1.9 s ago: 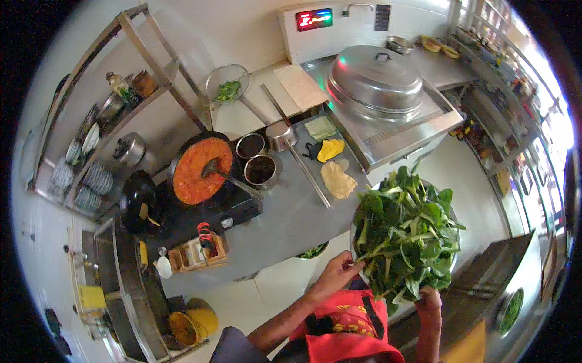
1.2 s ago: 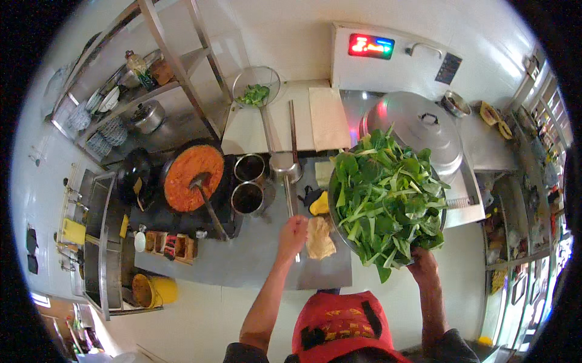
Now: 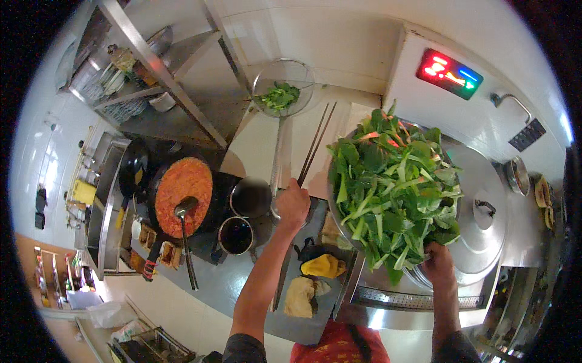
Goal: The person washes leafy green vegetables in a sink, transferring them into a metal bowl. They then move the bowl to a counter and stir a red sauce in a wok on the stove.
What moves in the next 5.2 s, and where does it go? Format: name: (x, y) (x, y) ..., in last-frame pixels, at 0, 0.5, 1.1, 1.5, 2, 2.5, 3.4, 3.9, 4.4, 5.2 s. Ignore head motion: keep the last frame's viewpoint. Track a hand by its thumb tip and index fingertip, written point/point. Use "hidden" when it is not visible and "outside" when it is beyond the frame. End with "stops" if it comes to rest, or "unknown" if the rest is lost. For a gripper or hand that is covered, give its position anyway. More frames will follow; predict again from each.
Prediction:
metal bowl of leafy greens: (394, 191) (380, 177) (363, 169) (354, 163) (322, 136) (316, 125) stops
wire skimmer strainer: (283, 87) (284, 90) (283, 92) (274, 73) (283, 56) (295, 59) (347, 57) (303, 113) (334, 45) (394, 65)
pair of long chopsticks: (316, 145) (290, 137) (283, 122) (272, 101) (271, 84) (287, 100) (253, 150) (250, 166) (255, 156) (324, 214)
small bunch of green leaves: (280, 95) (280, 99) (279, 101) (268, 83) (270, 67) (279, 71) (348, 70) hidden hidden hidden
left hand: (301, 192)/(294, 192) (285, 179)/(272, 182) (283, 180)/(274, 180) (264, 174)/(256, 178) (248, 186)/(236, 189) (259, 205)/(244, 204) (263, 220)/(265, 234) (262, 211)/(271, 226) (263, 205)/(267, 211) (304, 268)/(297, 252)
right hand: (423, 253)/(427, 247) (419, 230)/(418, 221) (398, 227)/(401, 213) (391, 204)/(390, 195) (348, 169)/(347, 163) (341, 172)/(327, 182) (353, 150)/(355, 151) (358, 177)/(360, 169) (364, 154)/(369, 145) (422, 198)/(412, 190)

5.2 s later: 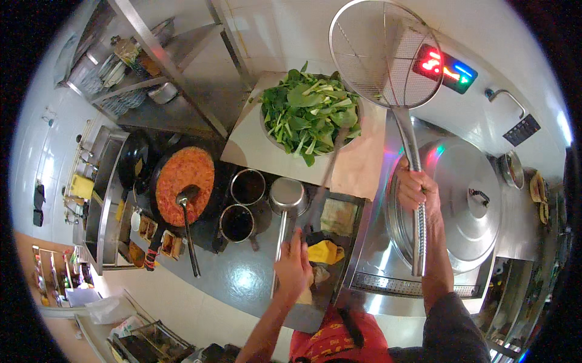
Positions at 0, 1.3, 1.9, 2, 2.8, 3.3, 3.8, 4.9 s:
wire skimmer strainer: (386, 54) (532, 190) (519, 175) (517, 174) (505, 171) (500, 168) (498, 168) hidden
pair of long chopsticks: (323, 189) (326, 272) (401, 313) (408, 311) (467, 269) (505, 240) (485, 265) hidden
left hand: (304, 245)/(298, 229) (323, 307)/(315, 298) (414, 339)/(399, 339) (420, 338)/(405, 338) (467, 301)/(462, 295) (497, 277)/(495, 267) (478, 300)/(478, 288) (338, 284)/(329, 278)
right hand: (414, 172)/(404, 164) (527, 250)/(525, 247) (523, 214)/(522, 212) (521, 212)/(520, 211) (508, 240)/(499, 244) (506, 245)/(503, 247) (508, 245)/(509, 243) (498, 276)/(498, 269)

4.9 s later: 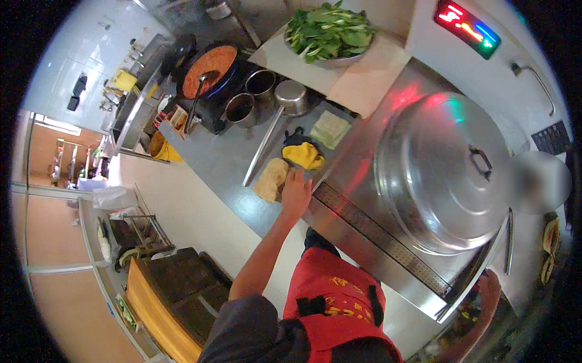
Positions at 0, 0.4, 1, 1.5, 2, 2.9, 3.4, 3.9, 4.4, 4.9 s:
beige cloth: (271, 180) (271, 180) (246, 222) (206, 227) (153, 200) (158, 167) (145, 144) (151, 137) (157, 128) (162, 129)
long metal stirring ladle: (198, 96) (198, 96) (198, 96) (198, 96) (198, 96) (198, 96) (198, 96) (205, 81) (193, 63) (211, 51)
black wok of red sauce: (210, 72) (210, 72) (210, 72) (210, 72) (210, 72) (210, 72) (210, 72) (210, 72) (215, 62) (217, 62)
left hand: (310, 182)/(304, 172) (320, 162)/(312, 149) (248, 225)/(243, 212) (214, 232)/(213, 223) (148, 204)/(154, 206) (157, 165)/(160, 166) (147, 133)/(145, 146) (158, 124)/(168, 120) (166, 109)/(175, 117) (173, 114)/(174, 122)
right hand: (482, 280)/(485, 273) (412, 265)/(417, 254) (304, 236)/(305, 233) (212, 211)/(195, 224) (158, 194)/(161, 203) (154, 165)/(155, 169) (174, 122)/(185, 109) (204, 112)/(212, 106) (191, 90)/(198, 92) (209, 71)/(216, 76)

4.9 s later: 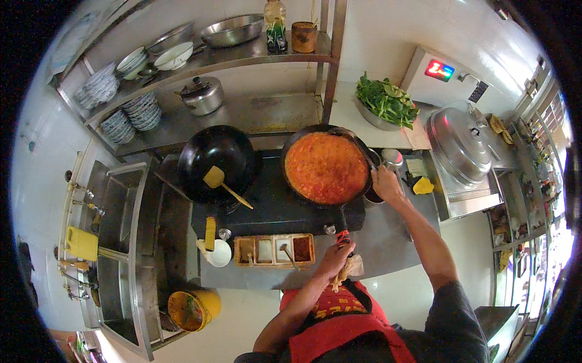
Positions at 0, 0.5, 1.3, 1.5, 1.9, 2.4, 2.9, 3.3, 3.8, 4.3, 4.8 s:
long metal stirring ladle: (360, 148) (355, 161) (354, 156) (356, 146) (340, 159) (366, 161) (360, 193) (352, 175) (363, 153) (352, 185) (345, 161)
right hand: (373, 171)/(380, 174) (364, 187)/(370, 195) (373, 175)/(375, 186) (368, 167)/(375, 168) (356, 185)/(365, 184) (388, 184)/(394, 186) (361, 200)/(358, 205) (364, 189)/(362, 198) (374, 177)/(380, 181) (362, 188)/(358, 195) (366, 185)/(365, 195)

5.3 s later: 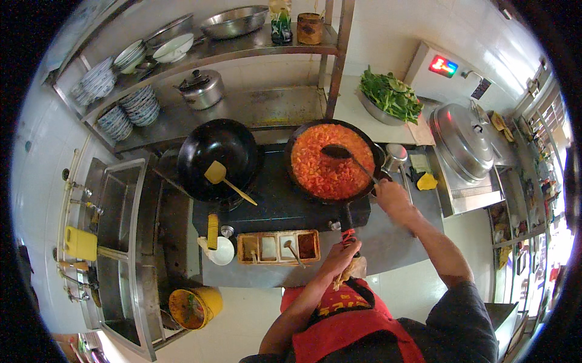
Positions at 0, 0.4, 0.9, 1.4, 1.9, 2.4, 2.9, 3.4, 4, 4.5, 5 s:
long metal stirring ladle: (357, 163) (357, 143) (338, 172) (367, 143) (334, 159) (373, 149) (355, 176) (370, 155) (361, 187) (365, 165) (362, 169)
right hand: (372, 188)/(381, 190) (365, 160)/(371, 165) (366, 188)/(368, 180) (386, 167)/(389, 163) (356, 176)/(361, 175) (392, 170)/(396, 171) (365, 178)/(362, 188) (391, 174)/(392, 178) (371, 190)/(364, 197) (390, 188)/(391, 196) (382, 193)/(388, 197)

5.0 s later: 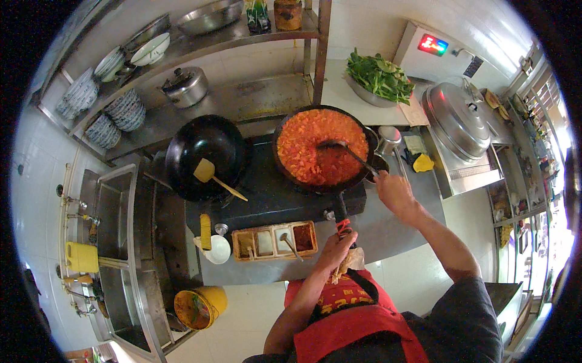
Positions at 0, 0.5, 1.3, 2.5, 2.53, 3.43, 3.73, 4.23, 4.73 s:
long metal stirring ladle: (354, 155) (363, 174) (332, 170) (363, 162) (355, 168) (357, 155) (348, 158) (362, 149) (365, 159)
right hand: (377, 180)/(383, 183) (392, 192)/(400, 195) (368, 182)/(364, 172) (383, 183)/(385, 183) (380, 185)/(383, 185) (379, 180)/(382, 182) (369, 180)/(372, 182) (385, 178)/(387, 176) (388, 186)/(390, 180)

